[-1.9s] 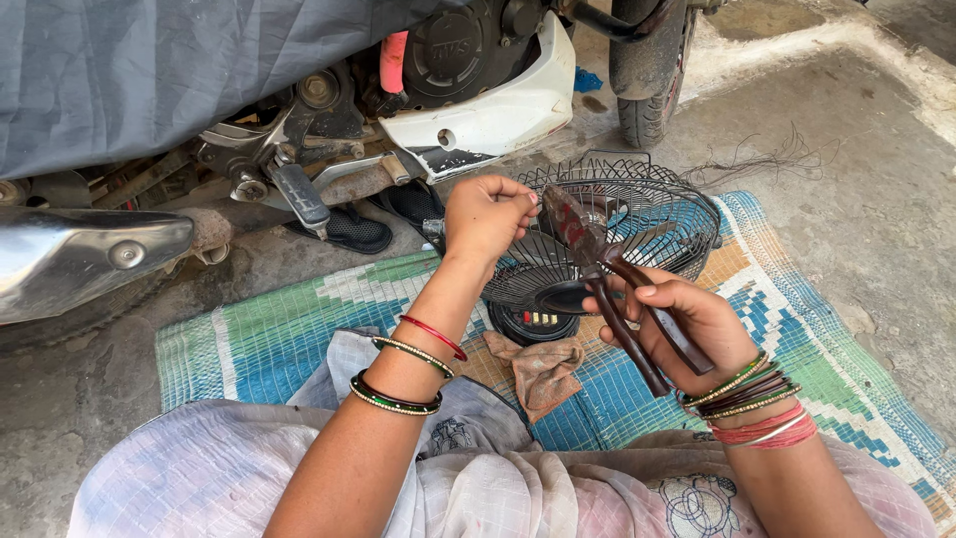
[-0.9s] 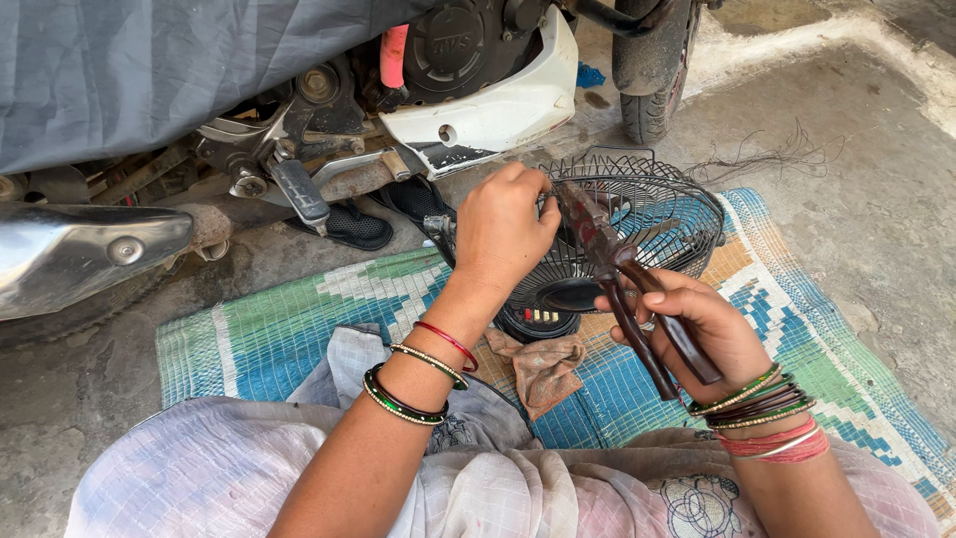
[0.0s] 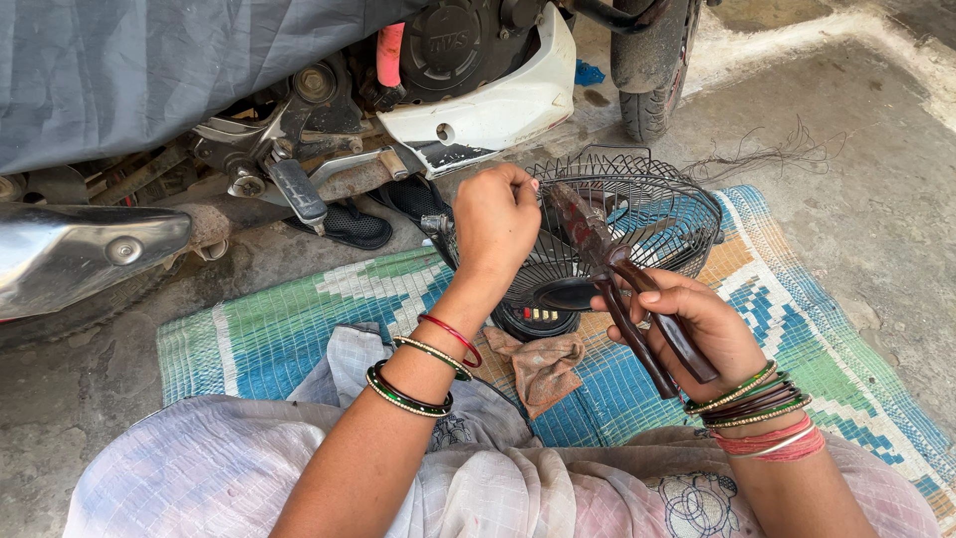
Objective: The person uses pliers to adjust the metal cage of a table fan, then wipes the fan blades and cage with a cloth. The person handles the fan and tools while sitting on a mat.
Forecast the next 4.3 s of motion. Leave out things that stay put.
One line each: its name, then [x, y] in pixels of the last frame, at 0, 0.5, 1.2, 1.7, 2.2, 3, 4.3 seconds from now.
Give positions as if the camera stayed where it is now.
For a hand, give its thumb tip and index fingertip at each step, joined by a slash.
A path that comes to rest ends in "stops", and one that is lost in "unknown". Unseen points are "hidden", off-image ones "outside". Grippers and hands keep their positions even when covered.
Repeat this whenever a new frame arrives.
left hand: [532, 182]/[530, 189] [526, 182]/[532, 194] [544, 202]/[542, 178] [530, 202]/[544, 190] [545, 198]/[540, 183] [548, 197]/[550, 183] [524, 176]/[523, 179]
right hand: [648, 294]/[631, 303] [650, 294]/[634, 305] [646, 291]/[623, 294] [647, 291]/[621, 292] [648, 293]/[628, 298] [650, 295]/[625, 297] [647, 303]/[610, 286]

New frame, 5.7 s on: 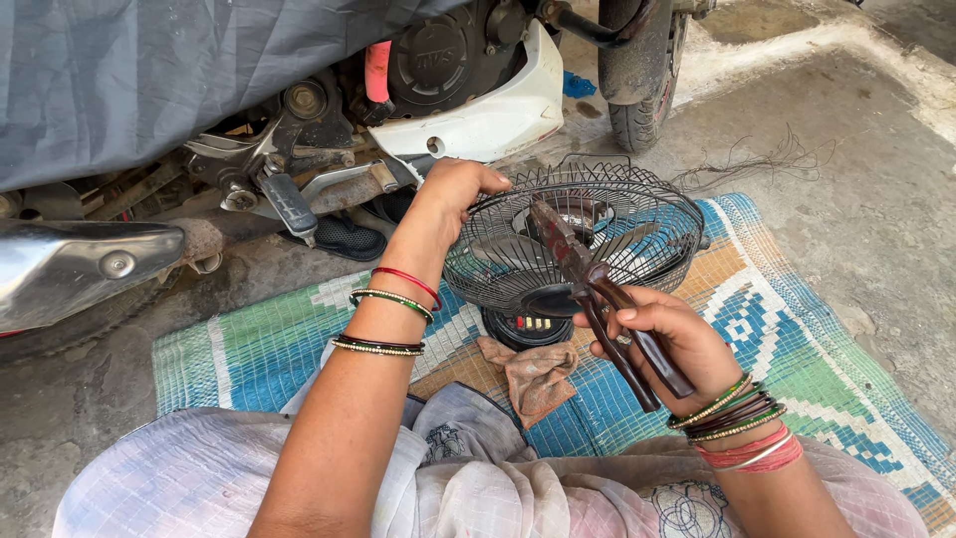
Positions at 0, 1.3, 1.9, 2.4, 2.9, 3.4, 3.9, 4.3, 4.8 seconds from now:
left hand: [501, 183]/[503, 182] [517, 188]/[505, 189] [519, 201]/[505, 205] [513, 209]/[510, 200] [507, 208]/[509, 199] [506, 210]/[507, 202] [506, 189]/[511, 201] [507, 192]/[511, 200] [514, 200]/[510, 202]

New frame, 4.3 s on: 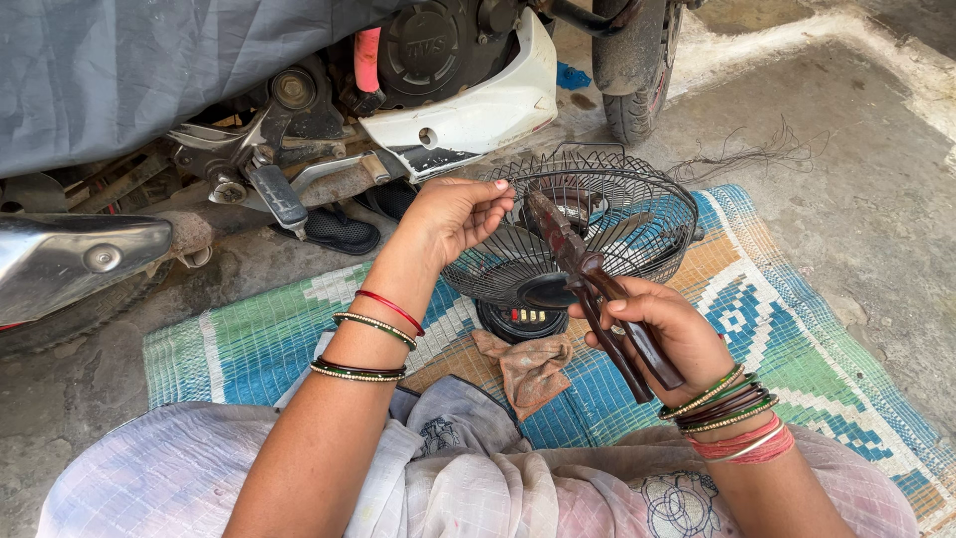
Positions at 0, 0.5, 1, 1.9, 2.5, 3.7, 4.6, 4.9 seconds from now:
dark red-handled pliers: [584, 275] [584, 276] [581, 276] [567, 270] [567, 273] [535, 307] [587, 278] [587, 271]
left hand: [501, 184]/[505, 192] [508, 192]/[505, 194] [498, 189]/[493, 191] [511, 202]/[509, 200] [501, 202]/[501, 199] [522, 250]/[505, 170] [528, 187]/[531, 198] [532, 188]/[532, 195]
right hand: [618, 304]/[596, 304] [615, 306]/[587, 299] [610, 305]/[584, 302] [608, 294]/[579, 286] [607, 298]/[577, 301] [567, 347]/[528, 350] [604, 322]/[578, 284] [608, 310]/[577, 278]

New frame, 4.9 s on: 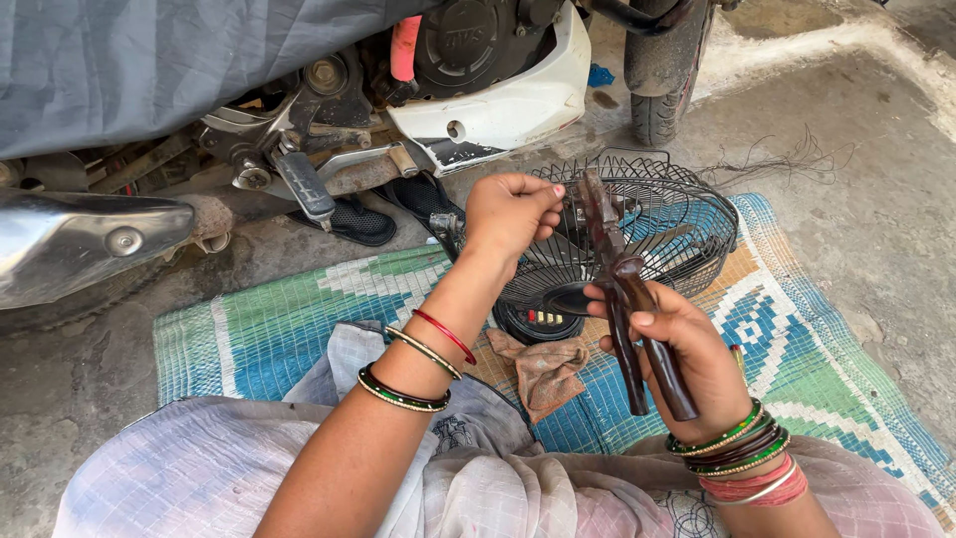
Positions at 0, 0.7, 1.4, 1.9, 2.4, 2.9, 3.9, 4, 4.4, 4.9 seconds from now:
dark red-handled pliers: [618, 275] [609, 284] [604, 285] [589, 289] [577, 283] [617, 292] [618, 270] [614, 268] stops
left hand: [561, 187]/[560, 194] [555, 186]/[552, 184] [560, 176]/[556, 177] [564, 174]/[560, 175] [558, 181]/[556, 178] [550, 194]/[538, 196] [554, 200]/[547, 195] [554, 200]/[547, 195] [552, 200]/[550, 195] [544, 192]/[539, 194]
right hand: [640, 316]/[606, 281] [598, 339]/[631, 344] [597, 340]/[620, 340] [579, 357]/[600, 332] [577, 355]/[599, 336] [610, 348]/[616, 346] [612, 318]/[623, 318] [610, 323]/[623, 314] [597, 314]/[616, 300] [609, 321]/[629, 310]

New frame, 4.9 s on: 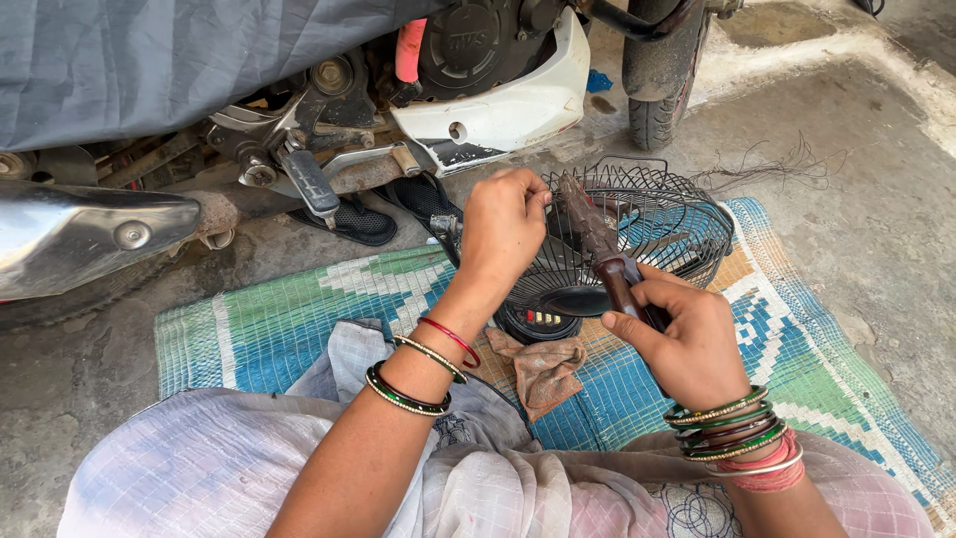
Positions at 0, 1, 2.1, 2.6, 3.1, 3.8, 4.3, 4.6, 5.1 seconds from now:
dark red-handled pliers: [611, 269] [592, 279] [617, 267] [611, 260] [603, 261] [607, 273] [594, 291] [587, 295] [597, 298]
left hand: [545, 192]/[541, 194] [562, 172]/[567, 171] [557, 205]/[548, 180] [556, 201]/[556, 170] [550, 199]/[553, 177] [549, 180]/[540, 177] [565, 176]/[553, 176] [566, 171]/[554, 175] [558, 174]/[546, 177]
right hand: [610, 321]/[630, 310] [604, 342]/[621, 321] [608, 320]/[625, 299] [599, 313]/[611, 293] [592, 311]/[608, 288] [608, 339]/[618, 312] [602, 357]/[612, 334] [600, 360]/[613, 347] [597, 363]/[603, 339]

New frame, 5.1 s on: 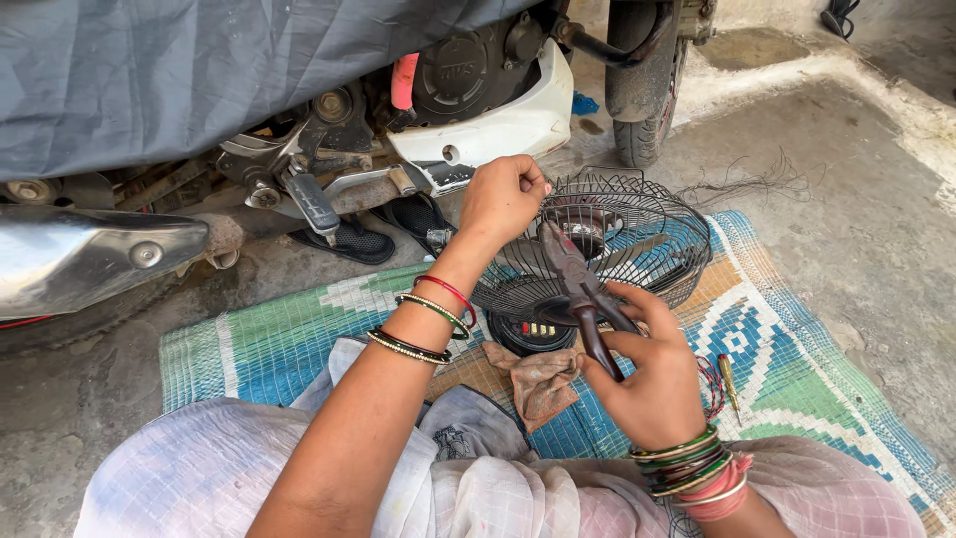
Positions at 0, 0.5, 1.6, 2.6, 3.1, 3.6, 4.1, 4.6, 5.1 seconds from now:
dark red-handled pliers: [587, 303] [615, 294] [619, 291] [726, 327] [671, 359] [638, 364] [625, 361] stops
round wire front fan grille: [580, 269] [581, 270] [579, 269] [552, 370] [537, 382] [540, 377] [533, 366] [534, 377] [530, 388]
tan cloth rag: [539, 381] [539, 381] [539, 381] [539, 381] [539, 381] [539, 381] [539, 381] [579, 369] [664, 350]
left hand: [548, 188]/[536, 191] [544, 189]/[534, 192] [541, 236]/[531, 215] [482, 418]/[490, 396] [476, 384]/[471, 360] [469, 370]/[462, 325] [503, 368]/[510, 333] [498, 381]/[502, 351] [495, 362]/[501, 327]
right hand: [588, 365]/[594, 342] [612, 336]/[609, 324] [634, 326]/[617, 320] [768, 351]/[761, 353] [677, 375]/[683, 376] [634, 399]/[645, 387] [587, 393]/[573, 356] [632, 383]/[620, 349] [725, 300]/[747, 298]

